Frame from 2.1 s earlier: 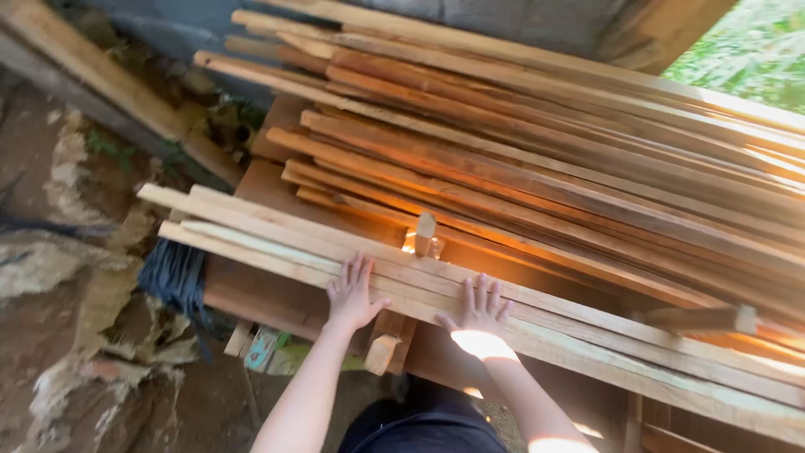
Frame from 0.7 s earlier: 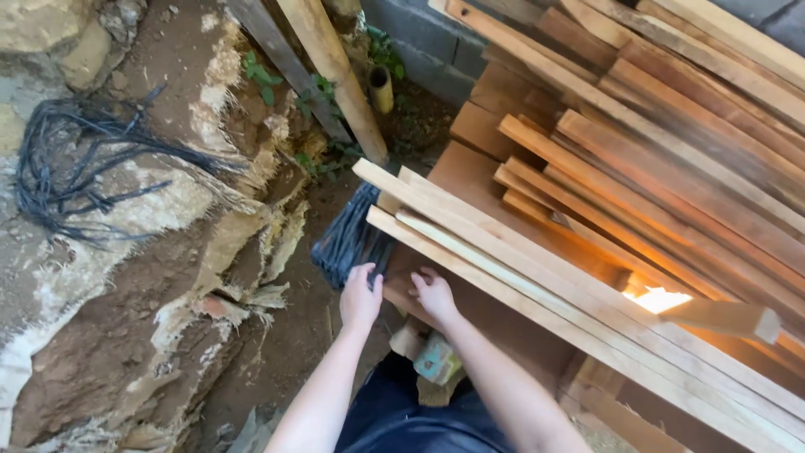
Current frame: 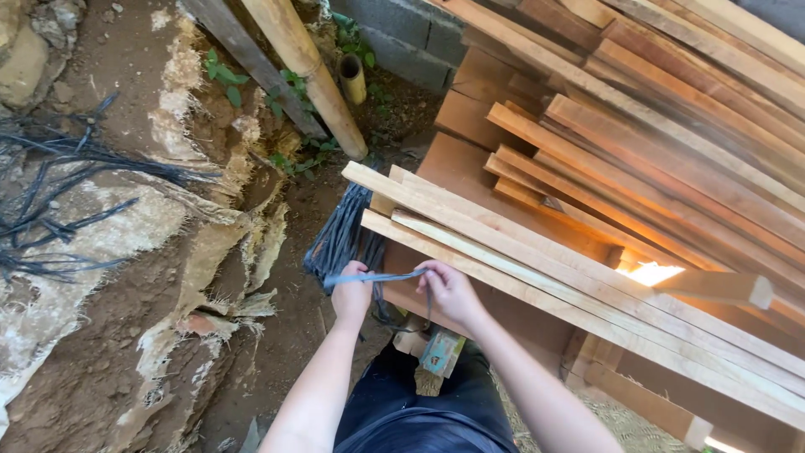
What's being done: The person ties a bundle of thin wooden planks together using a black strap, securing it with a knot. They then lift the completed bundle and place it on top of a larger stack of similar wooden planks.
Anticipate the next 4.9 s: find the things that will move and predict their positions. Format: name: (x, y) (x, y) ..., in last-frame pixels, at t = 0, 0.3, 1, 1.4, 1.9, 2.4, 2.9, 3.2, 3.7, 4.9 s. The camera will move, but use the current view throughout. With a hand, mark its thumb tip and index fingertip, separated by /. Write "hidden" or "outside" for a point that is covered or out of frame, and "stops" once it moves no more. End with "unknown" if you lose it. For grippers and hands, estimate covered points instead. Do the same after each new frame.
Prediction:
black plastic strap: (387, 277) (497, 236) (580, 329) (589, 327) (608, 342) (623, 375) (603, 308) (607, 263) (604, 234) (600, 279)
left hand: (372, 277)/(365, 274) (390, 278)/(382, 272) (491, 302)/(509, 299) (521, 304)/(536, 295) (541, 339)/(549, 339) (573, 366)/(579, 358) (565, 357)/(559, 338) (578, 358)/(569, 338) (607, 320)/(603, 313) (632, 215)/(612, 223)
right hand: (431, 273)/(416, 269) (521, 243)/(510, 237) (553, 238)/(548, 255) (574, 247)/(569, 260) (645, 296)/(636, 281) (664, 333)/(650, 317) (633, 300)/(630, 288) (629, 273)/(620, 266) (613, 254)/(604, 252) (609, 256)/(608, 266)

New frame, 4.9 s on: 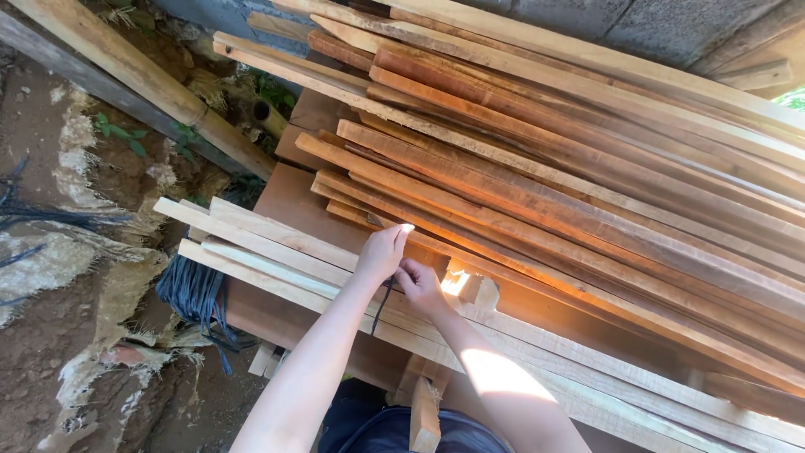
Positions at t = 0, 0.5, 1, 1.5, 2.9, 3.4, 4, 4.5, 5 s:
black plastic strap: (386, 293) (393, 290) (392, 292) (385, 290) (392, 286) (393, 284) (395, 276) (403, 278) (400, 281)
left hand: (410, 228)/(407, 236) (389, 278)/(388, 284) (398, 283)/(396, 284) (394, 273)/(395, 275) (379, 311)/(376, 329) (389, 283)/(384, 293) (390, 285)/(384, 287) (399, 280)/(403, 297) (398, 294)/(395, 316)
right hand: (395, 269)/(393, 279) (400, 261)/(401, 267) (398, 261)/(398, 263) (393, 281)/(384, 263) (398, 256)/(411, 278) (394, 257)/(401, 274) (395, 253)/(405, 271) (410, 247)/(402, 263) (409, 247)/(411, 259)

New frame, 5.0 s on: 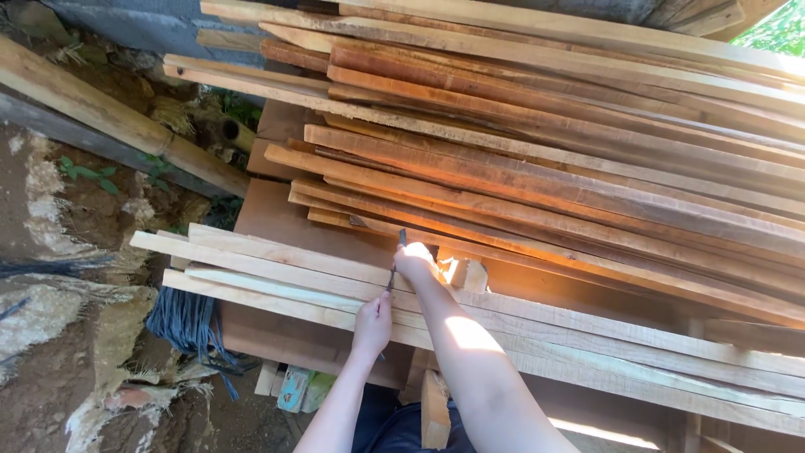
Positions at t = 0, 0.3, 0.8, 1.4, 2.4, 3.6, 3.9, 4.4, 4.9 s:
left hand: (388, 296)/(389, 319) (383, 298)/(390, 317) (388, 252)/(387, 267) (393, 293)/(392, 320) (391, 261)/(399, 272) (384, 300)/(388, 319) stops
right hand: (394, 246)/(398, 257) (403, 241)/(394, 254) (401, 242)/(395, 253) (395, 257)/(402, 261) (390, 261)/(398, 264) (394, 249)/(398, 259) (395, 251)/(403, 267) (389, 270)/(393, 275) (386, 256)/(387, 266)

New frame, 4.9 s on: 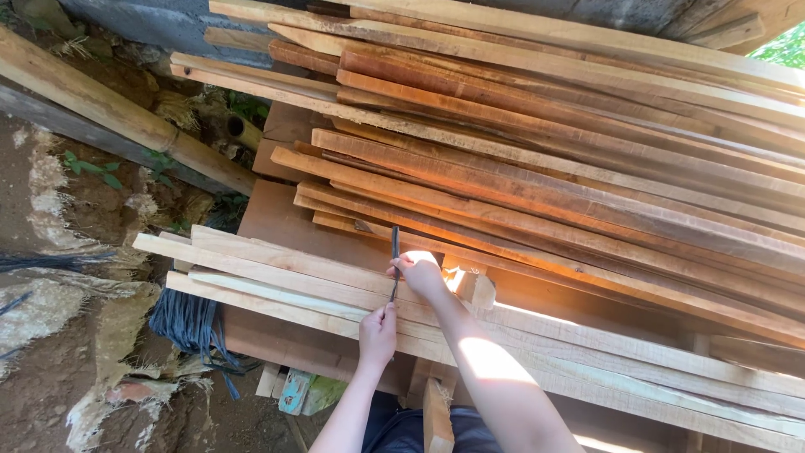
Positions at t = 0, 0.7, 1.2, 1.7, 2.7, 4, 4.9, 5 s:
left hand: (391, 307)/(395, 328) (386, 247)/(385, 258) (383, 279)/(383, 276) (386, 269)/(387, 269) (385, 274)/(384, 272) (396, 272)/(390, 271) stops
right hand: (392, 262)/(393, 272) (387, 274)/(384, 275) (391, 262)/(391, 274) (393, 262)/(399, 259) (394, 279)/(387, 273) (384, 251)/(387, 265) (390, 239)/(383, 249) (388, 240)/(382, 249)

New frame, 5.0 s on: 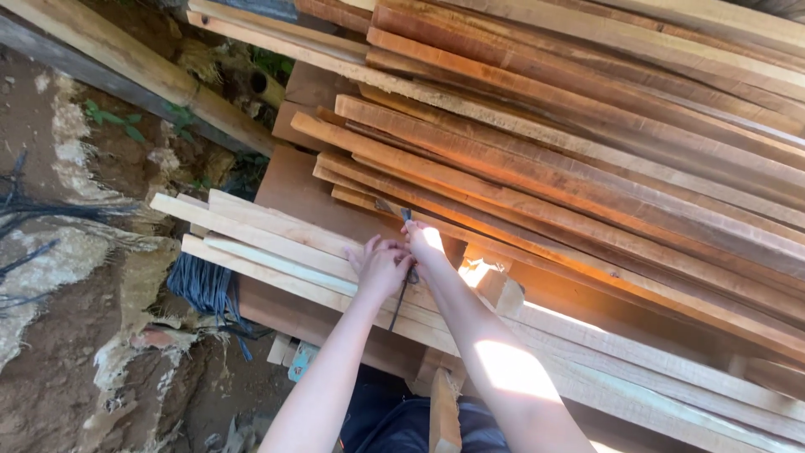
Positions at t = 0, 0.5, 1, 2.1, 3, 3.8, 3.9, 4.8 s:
left hand: (412, 258)/(412, 259) (418, 257)/(412, 258) (421, 245)/(420, 261) (414, 254)/(410, 248) (354, 269)/(356, 298) (356, 303)/(350, 305) (328, 305)/(325, 304) (197, 295)/(207, 286)
right hand: (410, 222)/(402, 231) (411, 236)/(425, 250) (415, 284)/(422, 290) (412, 237)/(415, 252) (379, 284)/(409, 267) (372, 256)/(386, 210) (338, 276)/(340, 249) (245, 272)/(262, 269)

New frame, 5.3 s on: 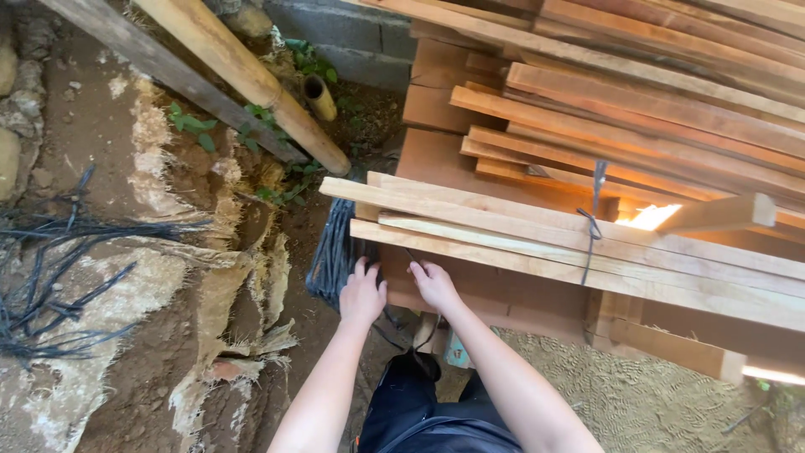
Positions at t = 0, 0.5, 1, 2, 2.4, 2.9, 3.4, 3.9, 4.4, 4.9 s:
black plastic strap: (421, 271) (502, 264) (707, 321) outside outside outside outside outside outside outside
left hand: (385, 285)/(380, 267) (437, 288)/(415, 275) (654, 284)/(634, 267) outside outside outside/(782, 276) outside (785, 314)/(776, 270) (785, 314)/(777, 269) (786, 311)/(781, 264)
right hand: (411, 266)/(413, 271) (526, 299)/(515, 297) (719, 353)/(704, 356) outside outside outside outside outside outside outside

